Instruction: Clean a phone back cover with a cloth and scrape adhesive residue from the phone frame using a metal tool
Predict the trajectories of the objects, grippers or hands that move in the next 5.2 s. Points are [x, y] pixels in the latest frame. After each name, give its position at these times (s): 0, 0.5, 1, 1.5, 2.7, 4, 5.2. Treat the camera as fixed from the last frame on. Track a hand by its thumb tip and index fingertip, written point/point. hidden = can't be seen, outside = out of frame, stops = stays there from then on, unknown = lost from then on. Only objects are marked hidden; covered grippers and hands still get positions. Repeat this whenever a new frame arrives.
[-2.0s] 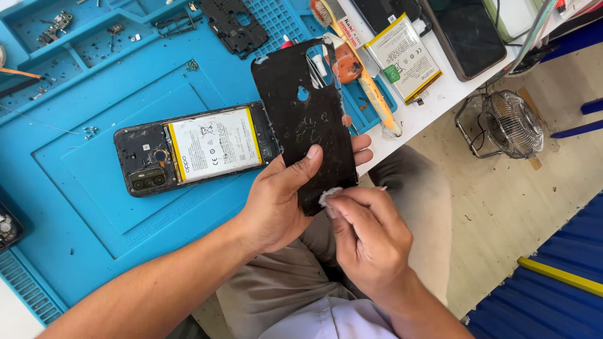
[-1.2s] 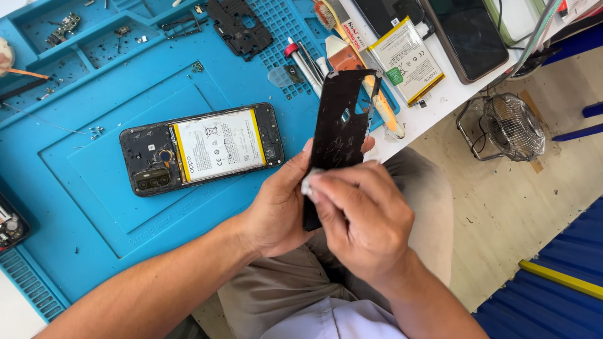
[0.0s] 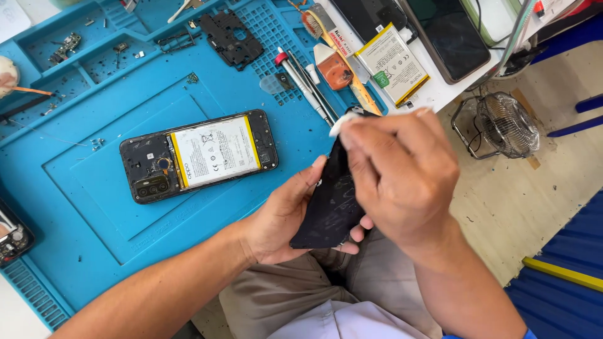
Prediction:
black phone back cover: [334, 193] [337, 197] [352, 186] [356, 188] [335, 160] [331, 172] [318, 150]
small white cloth wad: [345, 123] [344, 144] [391, 135] [395, 132] [310, 186] [337, 155] [304, 189]
left hand: [321, 160]/[370, 204] [323, 168]/[366, 194] [326, 170]/[370, 208] [329, 173]/[369, 213] [294, 145]/[369, 156] [304, 152]/[358, 151] [276, 134]/[355, 153]
right hand: [344, 129]/[348, 129] [356, 161]/[347, 148] [420, 139]/[399, 139] [412, 134]/[402, 134] [312, 199]/[309, 184] [359, 169]/[340, 158] [323, 201]/[307, 188]

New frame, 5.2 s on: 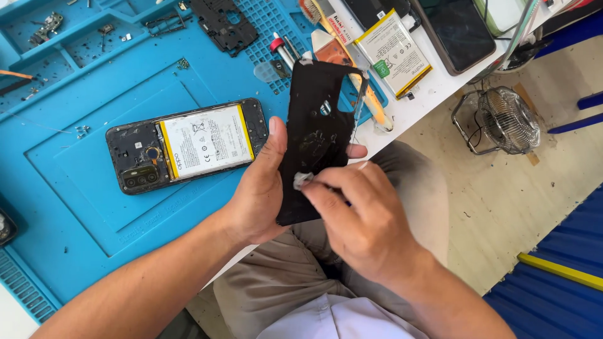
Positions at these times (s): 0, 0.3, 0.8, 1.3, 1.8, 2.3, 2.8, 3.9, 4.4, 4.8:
black phone back cover: [318, 139] [306, 132] [307, 139] [328, 142] [320, 155] [322, 136] [314, 140] [319, 132] [322, 132] [325, 132]
small white cloth wad: [302, 180] [286, 211] [470, 189] hidden hidden hidden hidden hidden hidden hidden
left hand: [274, 121]/[356, 144] [256, 113]/[344, 138] [266, 127]/[341, 127] [295, 132]/[350, 135] [280, 146]/[328, 142] [277, 123]/[356, 135] [274, 130]/[349, 126] [286, 123]/[351, 125] [287, 125]/[351, 123] [291, 123]/[354, 124]
right hand: [322, 192]/[305, 180] [310, 220]/[290, 212] [477, 200]/[491, 175] outside [437, 189]/[442, 187] [427, 152]/[418, 153] [477, 182]/[476, 170] [480, 210]/[505, 184] [465, 200]/[487, 174] [451, 185]/[463, 162]

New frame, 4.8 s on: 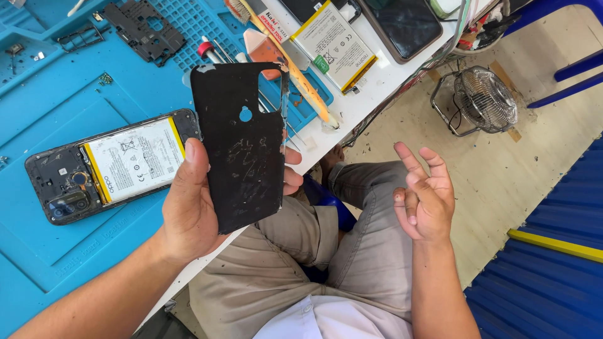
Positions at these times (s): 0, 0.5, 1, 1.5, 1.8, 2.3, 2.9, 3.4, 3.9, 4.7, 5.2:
black phone back cover: [241, 147] [243, 146] [244, 145] [245, 145] [245, 146] [235, 146] [153, 133] [160, 137] [238, 162] [272, 179] [350, 180]
left hand: [190, 145]/[281, 133] [195, 144]/[282, 135] [198, 145]/[284, 135] [200, 144]/[284, 135] [197, 147]/[283, 136] [184, 147]/[280, 137] [103, 170]/[211, 116] [105, 164]/[220, 124] [175, 158]/[284, 153] [251, 184]/[270, 189] [168, 193]/[125, 122]
right hand: [411, 178]/[420, 154] [424, 196]/[434, 165] [423, 196]/[429, 168] [418, 172]/[412, 161] [400, 173]/[378, 168] [405, 174]/[386, 179] [373, 182]/[376, 170] [372, 200]/[367, 203] [325, 196]/[331, 180] [297, 193]/[303, 164] [366, 192]/[371, 193]

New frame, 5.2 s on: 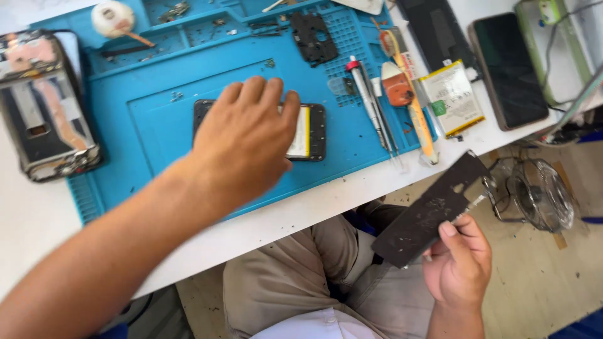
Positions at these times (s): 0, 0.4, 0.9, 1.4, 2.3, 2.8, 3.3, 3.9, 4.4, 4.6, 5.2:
black phone back cover: [432, 211] [436, 221] [435, 222] [436, 232] [404, 223] [294, 144] [295, 146] [267, 156] [267, 155] [267, 158] [274, 157]
opened Oppo phone with exposed battery: [261, 131] [256, 133] [155, 52] [176, 75] [174, 83] stops
metal tweezers: [384, 118] [384, 118] [384, 118] [384, 118] [384, 118] [384, 118] [384, 118] [384, 118] [384, 118] [382, 108] [437, 107]
left hand: [289, 164]/[289, 99] [280, 169]/[270, 107] [175, 89]/[142, 18] [212, 99]/[169, 48] [258, 98]/[228, 51] unknown
right hand: [445, 227]/[449, 229] [449, 237]/[452, 240] [448, 238]/[448, 240] [452, 248]/[452, 250] [429, 226]/[430, 205] [317, 131]/[325, 107] [325, 130]/[333, 112] [393, 94]/[389, 88] [387, 134]/[389, 121] [394, 131]/[394, 125] [401, 140]/[409, 138]

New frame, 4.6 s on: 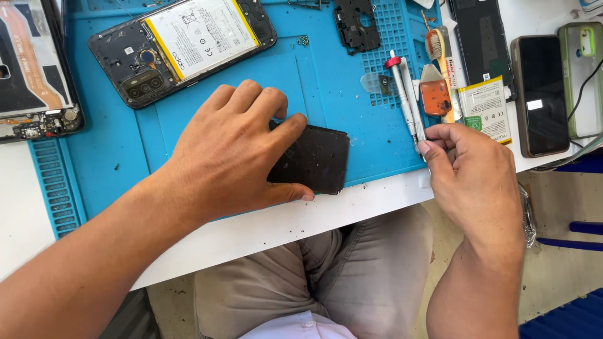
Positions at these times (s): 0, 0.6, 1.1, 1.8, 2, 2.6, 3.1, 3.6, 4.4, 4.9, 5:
black phone back cover: [285, 155] [293, 156] [284, 163] [284, 167] stops
metal tweezers: [416, 118] [498, 134] [417, 208] [405, 206] [401, 207] [402, 205] [397, 201] [402, 207] [399, 204] stops
left hand: [312, 199]/[292, 126] [328, 200]/[325, 127] [329, 197]/[339, 139] [332, 197]/[335, 131] [331, 198]/[338, 131] [330, 197]/[339, 131] [329, 198]/[339, 133] [329, 197]/[338, 133] [331, 198]/[338, 134] stops
right hand: [425, 145]/[423, 137] [446, 161]/[452, 159] [380, 170]/[398, 181] [371, 168]/[385, 183] [368, 168]/[383, 184] [373, 169]/[388, 185] [366, 161]/[380, 177] [374, 169]/[387, 184] [371, 169]/[385, 182] [369, 166]/[384, 179] [369, 164]/[383, 179]

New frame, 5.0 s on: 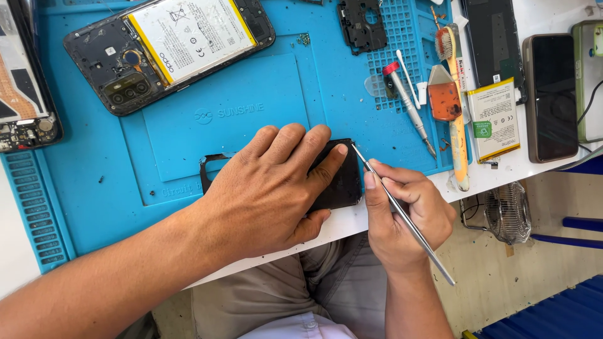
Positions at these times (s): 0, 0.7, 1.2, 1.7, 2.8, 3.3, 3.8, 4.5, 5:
metal tweezers: [403, 215] [409, 215] [414, 231] [438, 225] [404, 236] [408, 235] [398, 238] [400, 235] [407, 239]
left hand: [328, 215]/[338, 144] [326, 213]/[338, 143] [333, 185]/[347, 159] [337, 178]/[321, 201] [338, 222]/[332, 152] stops
right hand: [371, 175]/[386, 191] [376, 178]/[391, 190] [370, 204]/[386, 204] [406, 201]/[414, 204] [367, 192]/[383, 214] [372, 196]/[386, 213] [366, 200]/[381, 215] [367, 194]/[381, 213] [374, 199]/[388, 215]

